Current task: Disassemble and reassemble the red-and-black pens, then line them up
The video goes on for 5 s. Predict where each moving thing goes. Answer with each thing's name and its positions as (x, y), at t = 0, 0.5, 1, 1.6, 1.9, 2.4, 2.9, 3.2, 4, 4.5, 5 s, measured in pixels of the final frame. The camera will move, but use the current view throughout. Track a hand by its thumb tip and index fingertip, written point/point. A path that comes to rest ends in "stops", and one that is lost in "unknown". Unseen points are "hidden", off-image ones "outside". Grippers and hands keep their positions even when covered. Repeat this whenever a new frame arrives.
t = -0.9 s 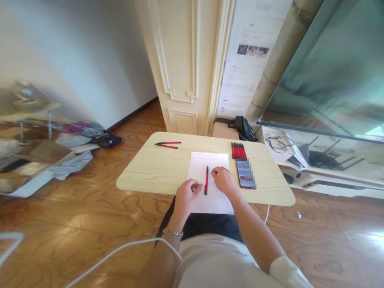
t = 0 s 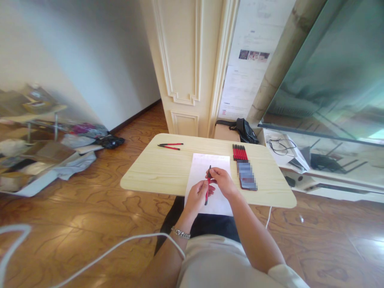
left hand: (209, 182)/(213, 185) (215, 185)/(213, 189) (215, 187)/(214, 193) (216, 187)/(215, 192) (215, 187)/(214, 191) (215, 187)/(217, 189) (216, 187)/(218, 189) (216, 187)/(218, 188) (216, 188)/(217, 185) (216, 189)/(217, 185) (212, 189)/(213, 186)
right hand: (211, 170)/(207, 174) (214, 170)/(209, 175) (216, 173)/(212, 178) (217, 172)/(212, 177) (218, 171)/(210, 173) (216, 174)/(213, 174) (216, 174)/(213, 174) (216, 175)/(213, 175) (216, 176)/(213, 174) (219, 172)/(215, 170) (223, 160)/(221, 161)

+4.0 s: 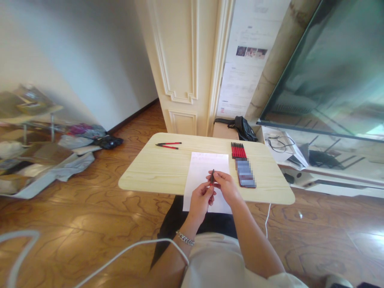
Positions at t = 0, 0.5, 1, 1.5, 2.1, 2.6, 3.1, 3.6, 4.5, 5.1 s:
red-and-black pen (barrel): (210, 190) (210, 189) (206, 190) (203, 187) (199, 186) (204, 188) (202, 187) (207, 188) (203, 197) (211, 198)
black pen grip tip: hidden hidden (221, 163) (208, 168) (202, 168) stops
thin pen ink refill: hidden hidden (209, 179) (204, 178) (200, 176) (206, 178) (203, 178) (210, 176) (210, 167) (211, 169)
left hand: (214, 187)/(215, 184) (214, 188)/(215, 183) (210, 188)/(211, 184) (206, 186)/(207, 183) (202, 185)/(203, 181) (208, 187)/(209, 183) (206, 186)/(206, 183) (210, 187)/(211, 184) (207, 186)/(204, 181) (213, 185)/(210, 186)
right hand: (214, 175)/(211, 173) (217, 170)/(213, 169) (221, 159)/(219, 159) (208, 166)/(210, 165) (205, 163)/(204, 169) (210, 163)/(211, 169) (207, 168)/(211, 170) (210, 176)/(208, 178) (210, 171)/(208, 175) (212, 183)/(208, 188)

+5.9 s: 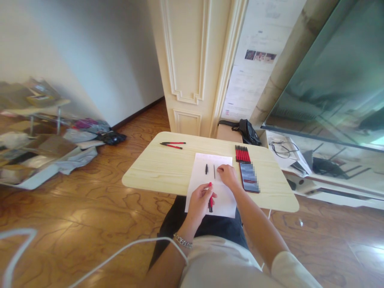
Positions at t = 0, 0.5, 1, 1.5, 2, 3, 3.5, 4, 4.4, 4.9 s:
red-and-black pen (barrel): (211, 199) (211, 193) (226, 171) (223, 172) (224, 175) (223, 169) (210, 187) (206, 187) (208, 189) (214, 189)
left hand: (213, 188)/(213, 187) (212, 186)/(212, 185) (210, 190)/(212, 186) (209, 194)/(211, 191) (212, 196)/(215, 193) (217, 195)/(217, 191) (211, 188)/(215, 186) (210, 188)/(213, 185) (212, 189)/(215, 189) (216, 191)/(219, 192)
right hand: (219, 169)/(218, 171) (215, 195)/(216, 190) (226, 175)/(227, 174) (224, 174)/(227, 177) (230, 176)/(229, 178) (223, 169)/(223, 171) (213, 189)/(210, 190) (220, 173)/(219, 172) (219, 175)/(217, 173) (217, 182)/(215, 180)

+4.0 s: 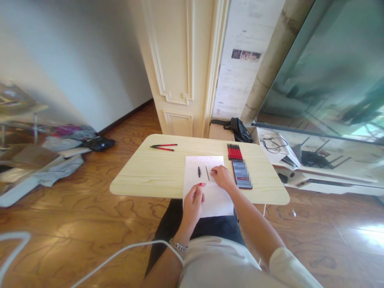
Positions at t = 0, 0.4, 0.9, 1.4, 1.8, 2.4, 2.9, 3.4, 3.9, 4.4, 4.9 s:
thin pen ink refill: (207, 173) (207, 173) (207, 173) (207, 173) (207, 171) (207, 168) (209, 170) (210, 174) (207, 183) (207, 185) (202, 180)
left hand: (202, 188)/(205, 185) (204, 189)/(208, 189) (208, 191)/(212, 191) (206, 191)/(210, 191) (201, 189)/(205, 189) (200, 190)/(204, 189) (204, 190)/(207, 188) (206, 192)/(208, 189) (207, 192)/(209, 190) (206, 192)/(210, 191) (202, 191)/(205, 190)
right hand: (213, 173)/(212, 171) (211, 174)/(209, 173) (209, 182)/(207, 180) (210, 183)/(206, 182) (204, 170)/(202, 171) (207, 169)/(210, 169) (211, 164)/(209, 162) (212, 168)/(211, 166) (207, 180)/(207, 180) (208, 183)/(207, 184) (203, 170)/(201, 170)

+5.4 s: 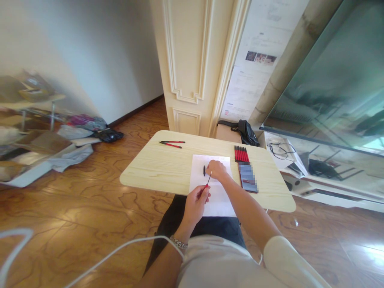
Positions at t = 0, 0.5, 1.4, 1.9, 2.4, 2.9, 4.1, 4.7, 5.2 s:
black pen grip tip: (204, 170) (204, 170) (204, 170) (204, 170) (204, 170) (207, 169) (222, 169) stops
thin pen ink refill: (209, 178) (213, 179) (215, 180) (215, 181) (209, 181) (209, 180) (216, 180) stops
left hand: (208, 189)/(211, 189) (212, 190)/(214, 190) (214, 192)/(216, 191) (214, 191)/(216, 190) (210, 190)/(212, 190) (208, 190)/(210, 189) (215, 192)/(217, 191) stops
right hand: (209, 171)/(209, 170) (220, 169)/(217, 168) (222, 170)/(219, 169) (217, 176)/(216, 174) (211, 177)/(209, 177) (208, 171)/(209, 171) (224, 166)/(225, 162) stops

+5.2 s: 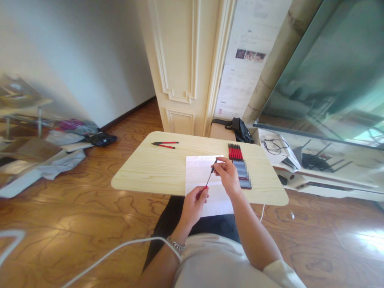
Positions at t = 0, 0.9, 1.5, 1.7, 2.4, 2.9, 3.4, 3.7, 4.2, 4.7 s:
right hand: (216, 165)/(217, 160) (214, 167)/(215, 162) (211, 180)/(208, 178) (209, 181)/(210, 183) (215, 178)/(209, 177) (213, 179)/(210, 178) (211, 180)/(210, 182) stops

